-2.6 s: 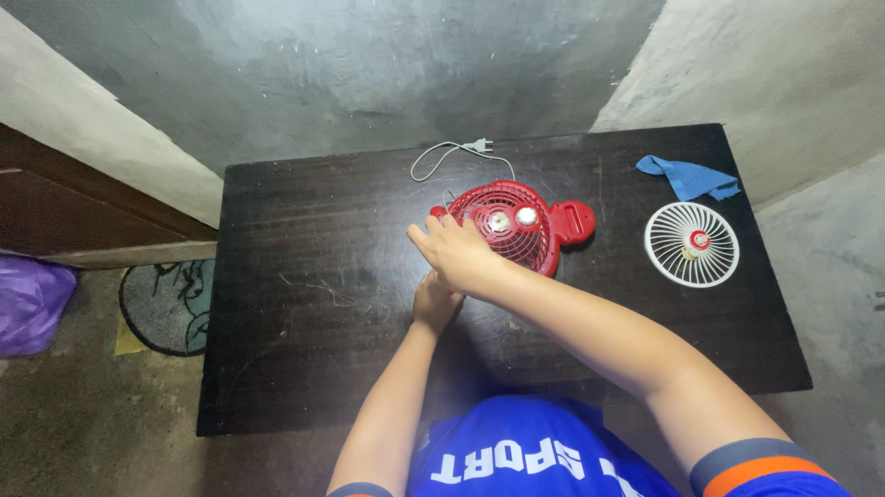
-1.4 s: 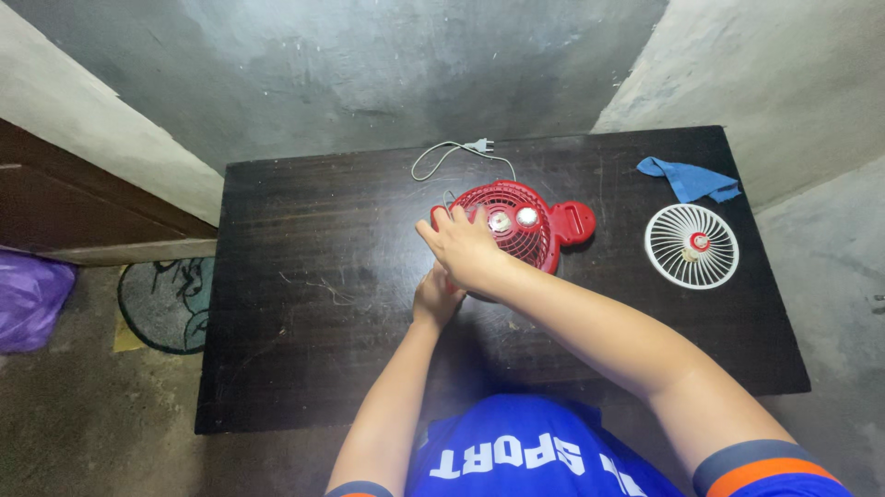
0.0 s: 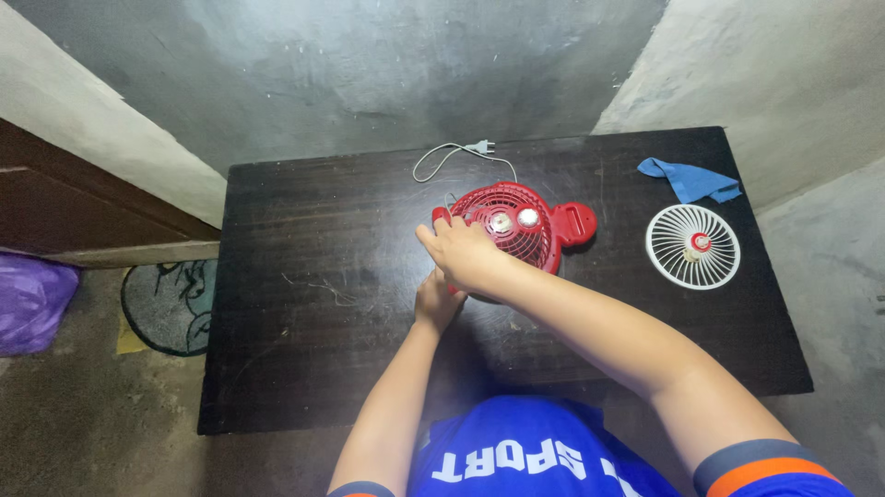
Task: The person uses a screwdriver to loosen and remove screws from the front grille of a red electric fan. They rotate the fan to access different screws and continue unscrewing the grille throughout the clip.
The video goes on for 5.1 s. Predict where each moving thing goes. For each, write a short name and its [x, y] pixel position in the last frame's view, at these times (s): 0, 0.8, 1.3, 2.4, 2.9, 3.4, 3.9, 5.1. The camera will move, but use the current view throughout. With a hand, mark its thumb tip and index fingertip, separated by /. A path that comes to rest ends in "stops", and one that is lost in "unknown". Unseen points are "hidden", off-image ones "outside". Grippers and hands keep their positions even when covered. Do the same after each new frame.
right hand: [453, 277]/[431, 234] [449, 256]/[444, 232] [447, 252]/[441, 224] [445, 252]/[446, 237] [446, 267]/[434, 240] [446, 260]/[435, 241] [448, 258]/[433, 238] [445, 265]/[441, 244]

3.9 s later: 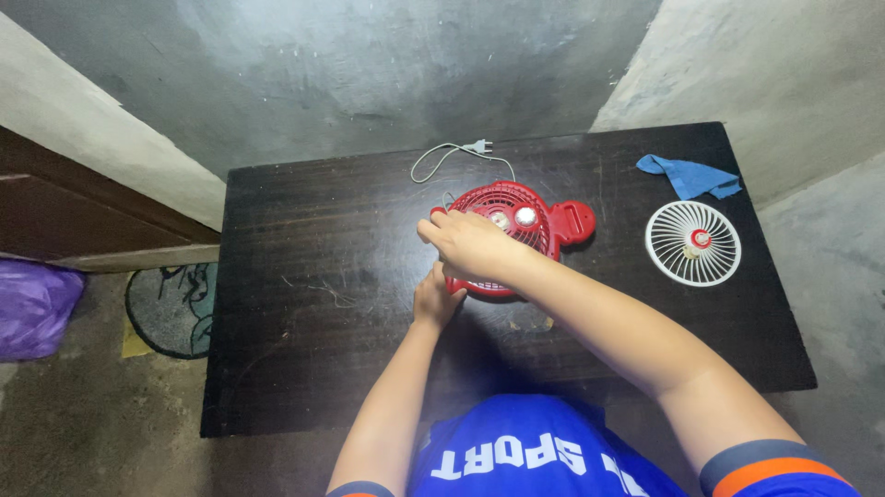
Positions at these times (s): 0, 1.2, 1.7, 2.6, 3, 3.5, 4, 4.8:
right hand: [446, 258]/[431, 238] [444, 265]/[439, 244] [436, 268]/[443, 246] [443, 261]/[433, 238] [433, 252]/[451, 236] [443, 262]/[447, 234] [459, 255]/[458, 234] [458, 256]/[454, 237]

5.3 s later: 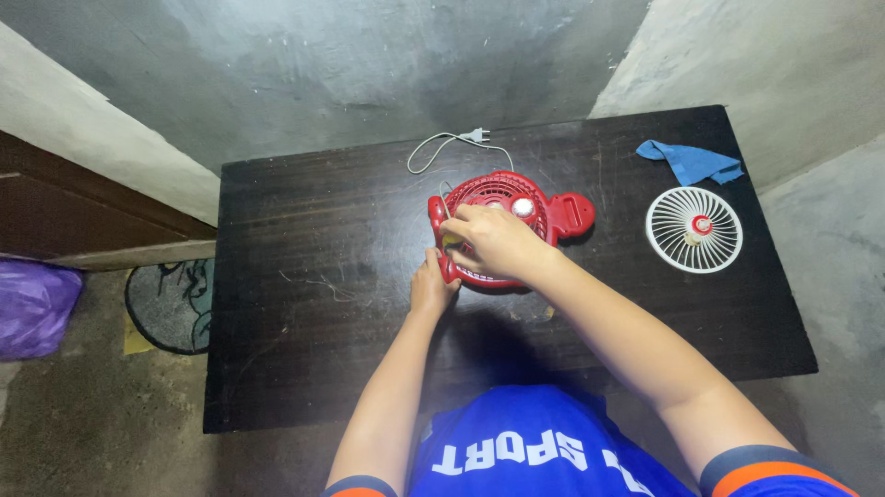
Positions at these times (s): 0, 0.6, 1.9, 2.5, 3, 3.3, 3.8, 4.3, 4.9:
yellow-handled screwdriver: [448, 240] [422, 248] [442, 239] [443, 239] [434, 238] [430, 245] [421, 247] [424, 246] [434, 235]
left hand: [460, 281]/[437, 254] [459, 274]/[444, 253] [459, 277]/[448, 250] [451, 265]/[444, 255] [451, 270]/[446, 263] [458, 269]/[450, 257] [450, 260]/[444, 258] [450, 262]/[437, 255] [461, 277]/[444, 259]
right hand: [452, 255]/[446, 235] [430, 258]/[413, 240] [445, 254]/[438, 230] [441, 249]/[433, 227] [432, 250]/[436, 236] [434, 262]/[430, 244] [414, 256]/[422, 237] [420, 255]/[419, 238] [439, 247]/[431, 224]

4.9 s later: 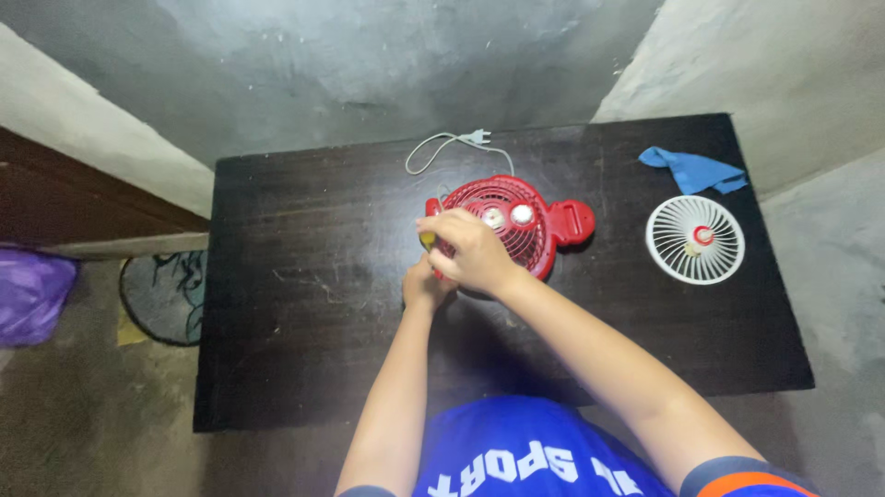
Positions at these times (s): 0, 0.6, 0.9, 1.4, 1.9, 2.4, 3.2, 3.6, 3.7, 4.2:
yellow-handled screwdriver: [427, 239] [492, 215] [568, 244] [570, 261] [563, 262] [558, 264] [545, 268] [544, 267] [543, 262] hidden
left hand: [456, 276]/[439, 258] [458, 288]/[435, 262] [500, 296]/[499, 267] [501, 295]/[516, 266] [501, 297]/[517, 266] [501, 296]/[516, 266] [507, 289]/[518, 264] stops
right hand: [432, 251]/[424, 229] [482, 236]/[487, 200] [553, 254]/[565, 225] [556, 272]/[569, 244] [549, 274]/[561, 245] [545, 275]/[555, 246] [538, 278]/[537, 253] [528, 275]/[541, 255] [525, 260]/[545, 260] [529, 267]/[543, 251]

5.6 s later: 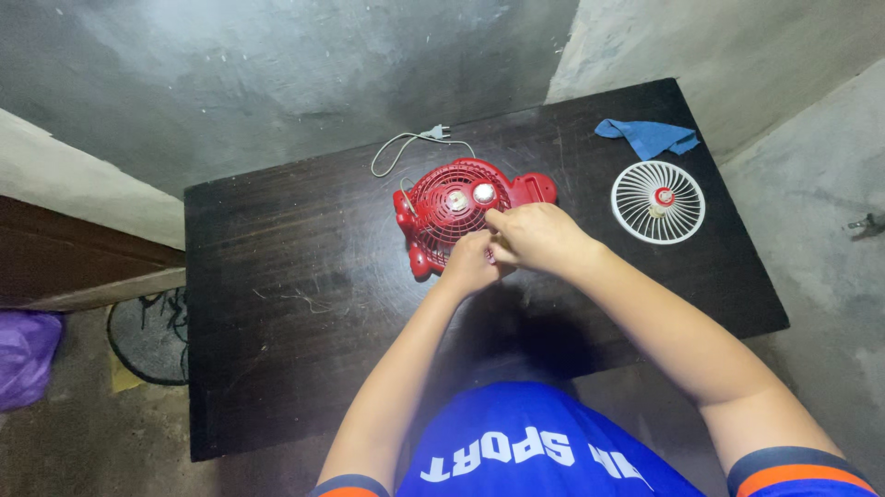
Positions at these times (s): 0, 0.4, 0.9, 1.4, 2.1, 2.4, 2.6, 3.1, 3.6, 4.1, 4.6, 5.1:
left hand: [512, 265]/[504, 249] [514, 258]/[505, 235] [505, 263]/[501, 229] [505, 258]/[499, 227] [509, 259]/[501, 227] [511, 258]/[503, 228] [508, 261]/[505, 232] [508, 258]/[506, 233] [508, 253]/[501, 227] stops
right hand: [489, 248]/[501, 228] [486, 242]/[514, 233] [494, 260]/[509, 232] [508, 254]/[496, 220] [494, 247]/[493, 221] [493, 240]/[505, 213] [489, 247]/[494, 224] [491, 254]/[493, 226] [501, 247]/[502, 221] [494, 245]/[506, 222] [497, 242]/[513, 232] [496, 253]/[499, 230]

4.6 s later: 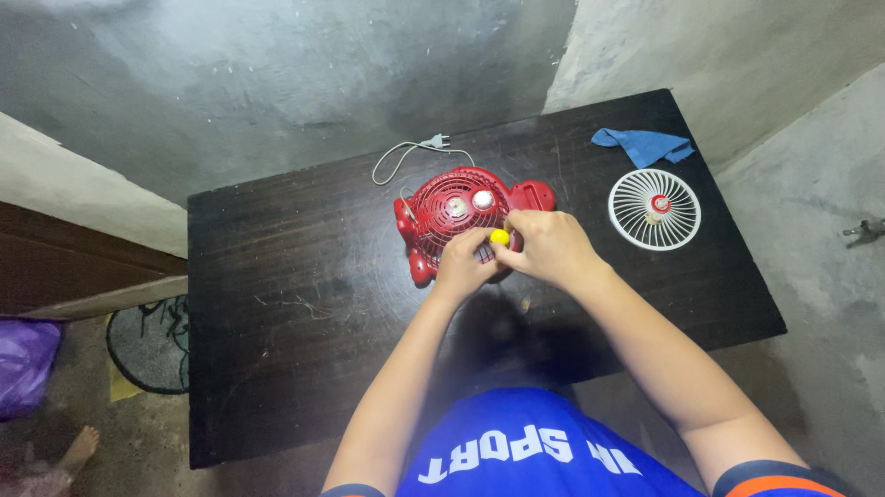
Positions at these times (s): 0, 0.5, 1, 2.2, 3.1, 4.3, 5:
right hand: [497, 246]/[513, 236] [497, 256]/[500, 234] [498, 255]/[508, 226] [494, 249]/[507, 230] [496, 249]/[507, 222] [501, 247]/[497, 222] [505, 237]/[508, 214]

